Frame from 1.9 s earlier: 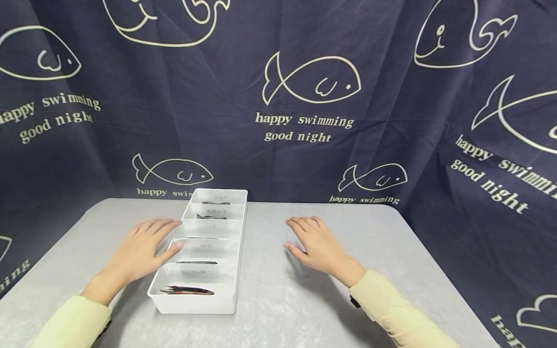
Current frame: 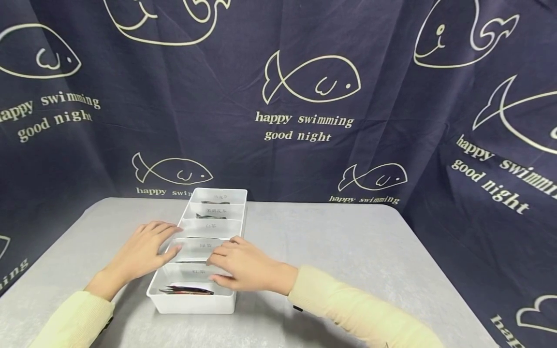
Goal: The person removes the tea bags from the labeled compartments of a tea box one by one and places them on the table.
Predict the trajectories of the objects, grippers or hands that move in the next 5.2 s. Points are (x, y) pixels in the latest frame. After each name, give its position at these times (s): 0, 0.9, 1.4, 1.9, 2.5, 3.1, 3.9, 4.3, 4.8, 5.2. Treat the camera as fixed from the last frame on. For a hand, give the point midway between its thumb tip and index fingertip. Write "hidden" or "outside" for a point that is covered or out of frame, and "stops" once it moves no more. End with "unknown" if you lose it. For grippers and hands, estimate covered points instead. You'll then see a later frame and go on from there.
red and black tea bag: hidden hidden (187, 285) (189, 282) (190, 281) (193, 273) (207, 240) (235, 217) (261, 210) (270, 213)
right hand: (213, 273) (200, 284) (201, 282) (205, 278) (206, 279) (208, 268) (225, 232) (256, 210) (279, 203) (285, 206)

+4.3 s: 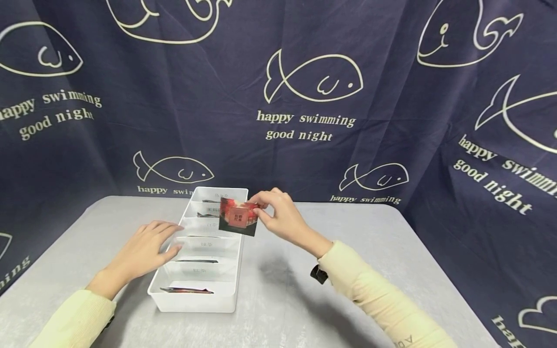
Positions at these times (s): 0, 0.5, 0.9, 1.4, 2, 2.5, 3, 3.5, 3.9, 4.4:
red and black tea bag: (238, 217) (263, 209) (271, 212) (273, 216) (275, 215) (275, 214) (276, 220) stops
right hand: (257, 209) (280, 203) (287, 206) (289, 208) (288, 208) (288, 208) (284, 206) (272, 215) (259, 224) (241, 242)

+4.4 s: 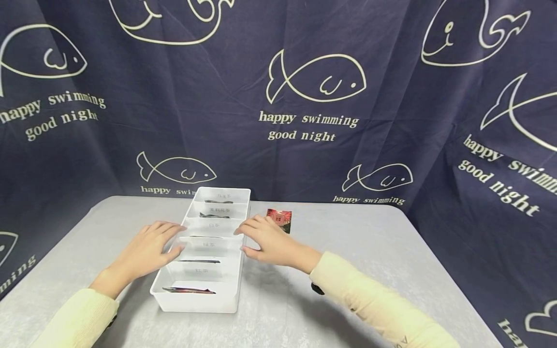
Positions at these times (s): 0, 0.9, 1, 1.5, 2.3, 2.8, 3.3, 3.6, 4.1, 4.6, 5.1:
red and black tea bag: hidden hidden hidden (187, 289) (191, 285) (194, 281) (195, 273) (199, 260) (224, 233) (261, 218) (291, 217)
right hand: (243, 242) (216, 279) (214, 282) (211, 289) (209, 282) (209, 273) (211, 261) (218, 248) (243, 222) (279, 209) (307, 208)

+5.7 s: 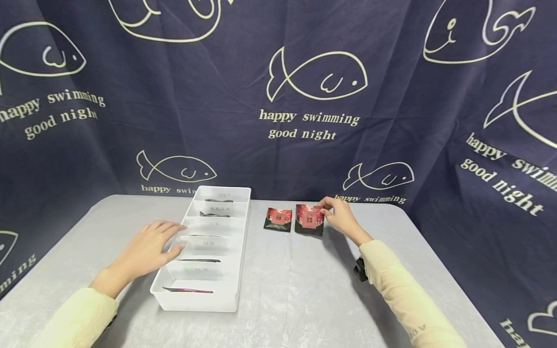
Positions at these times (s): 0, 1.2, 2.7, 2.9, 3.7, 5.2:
right hand: (326, 210) (322, 212) (296, 222) (286, 228) (249, 252) (214, 289)

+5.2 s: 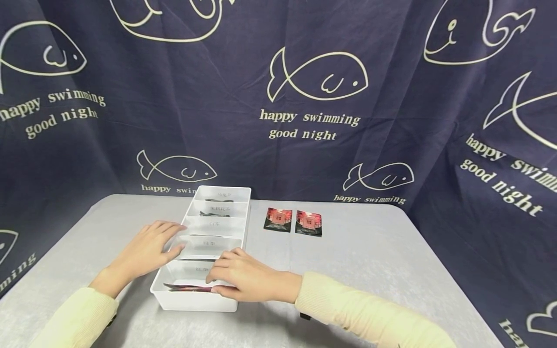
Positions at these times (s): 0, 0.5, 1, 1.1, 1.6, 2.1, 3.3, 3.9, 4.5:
red and black tea bag: (188, 287) (190, 286) (191, 286) (192, 285) (193, 283) (197, 277) (252, 231) (296, 219) (330, 219)
right hand: (214, 288) (215, 287) (216, 285) (216, 284) (214, 277) (216, 266) (271, 215) (315, 205) (348, 205)

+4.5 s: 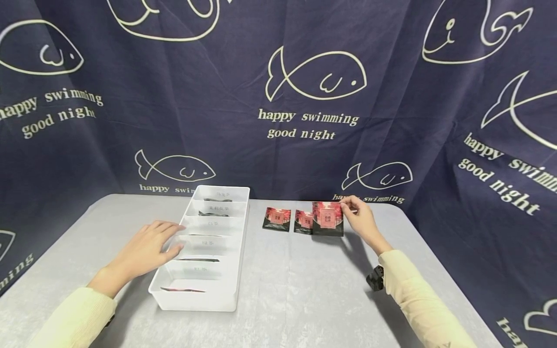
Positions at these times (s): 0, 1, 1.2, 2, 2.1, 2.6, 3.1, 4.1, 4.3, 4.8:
red and black tea bag: (328, 218) (339, 223) (339, 223) (339, 227) stops
right hand: (347, 205) (358, 209) (357, 209) (356, 216) (354, 213) (339, 210) (314, 220) (266, 243) (256, 250) (233, 268)

